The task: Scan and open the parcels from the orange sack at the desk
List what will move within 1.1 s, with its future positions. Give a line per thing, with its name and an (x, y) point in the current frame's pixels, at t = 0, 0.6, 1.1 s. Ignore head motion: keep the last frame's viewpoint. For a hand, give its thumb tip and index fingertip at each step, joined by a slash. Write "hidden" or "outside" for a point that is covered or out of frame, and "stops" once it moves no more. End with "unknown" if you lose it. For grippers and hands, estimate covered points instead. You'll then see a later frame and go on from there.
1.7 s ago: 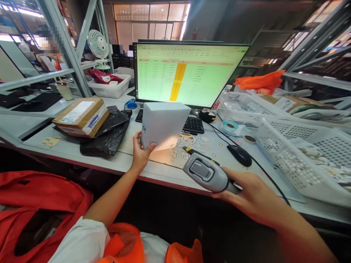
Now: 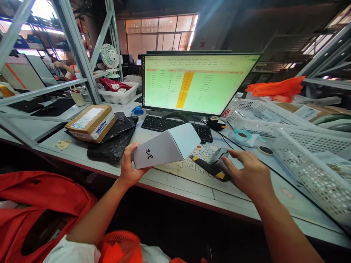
white product box with black logo: (166, 146) (175, 156) (177, 160)
left hand: (152, 166)/(136, 145) (159, 174)/(146, 150) (161, 178)/(150, 153)
right hand: (223, 156)/(224, 150) (201, 171)/(196, 170) (211, 168)/(208, 172)

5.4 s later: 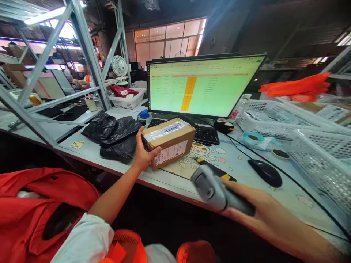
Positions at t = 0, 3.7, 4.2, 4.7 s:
grey barcode scanner: (215, 191) hidden hidden (223, 159)
left hand: (161, 149)/(142, 127) (170, 180)/(162, 180) (169, 178)/(159, 179) (160, 168)/(151, 164)

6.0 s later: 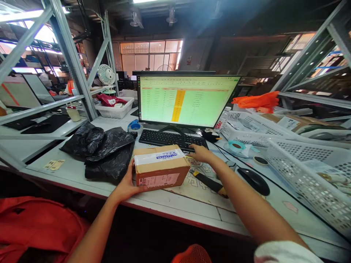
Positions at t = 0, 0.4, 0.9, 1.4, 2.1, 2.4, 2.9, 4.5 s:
taped brown cardboard box: (161, 168) (156, 160) (167, 170) (165, 171) (165, 172) (167, 170) (167, 170) (171, 176)
yellow and black utility knife: (210, 183) (210, 181) (204, 183) (204, 197) (239, 194) (214, 169) (210, 168) hidden
left hand: (147, 187)/(134, 158) (150, 180)/(132, 153) (164, 189)/(173, 166) (161, 189)/(169, 167) (154, 196)/(136, 161) (153, 188)/(140, 155) (152, 187)/(140, 156) (147, 190)/(143, 155)
right hand: (190, 157)/(190, 150) (209, 183)/(204, 175) (209, 186)/(197, 168) (206, 200)/(194, 181) (229, 184)/(225, 174) (204, 159)/(197, 155) (201, 158)/(193, 154) unknown

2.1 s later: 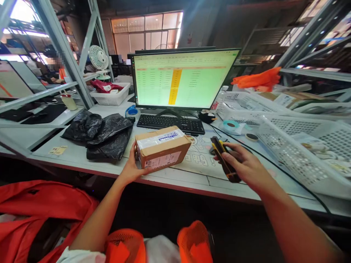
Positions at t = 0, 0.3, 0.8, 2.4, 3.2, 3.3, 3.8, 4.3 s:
taped brown cardboard box: (162, 149) (164, 148) (164, 149) (168, 152) (170, 151) (169, 152) (172, 150) (169, 152)
yellow and black utility knife: (225, 159) (206, 142) (202, 142) hidden (200, 159) stops
left hand: (152, 169)/(135, 142) (152, 163)/(139, 137) (151, 163)/(139, 138) (146, 165)/(142, 136) (167, 153)/(165, 146) (166, 152)/(165, 146) (168, 153)/(164, 145) (162, 158)/(163, 157)
right hand: (218, 153)/(216, 147) (198, 135)/(192, 133) (195, 135)/(189, 132) unknown

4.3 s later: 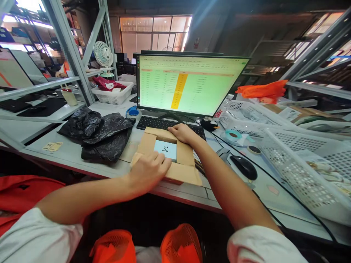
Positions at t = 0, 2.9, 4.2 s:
white product box with black logo: (166, 150) (150, 143) (145, 144)
left hand: (160, 166)/(161, 164) (148, 165)/(140, 150) (140, 163)/(132, 149)
right hand: (168, 128)/(172, 137) (229, 193)/(232, 158) (219, 164)/(227, 161)

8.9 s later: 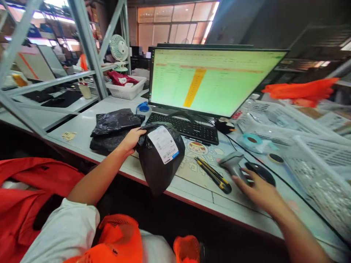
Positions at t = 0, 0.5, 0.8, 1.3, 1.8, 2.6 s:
yellow and black utility knife: (214, 175) (214, 175) (214, 175) (214, 175) (214, 175) (206, 168)
black plastic parcel with white label: (160, 156) (166, 157) (166, 159) (159, 165) (145, 148) (155, 142)
left hand: (151, 131)/(151, 131) (154, 135)/(154, 134) (154, 135)/(154, 134) (139, 151)/(142, 150) (124, 142)/(123, 140) (149, 176)/(158, 175)

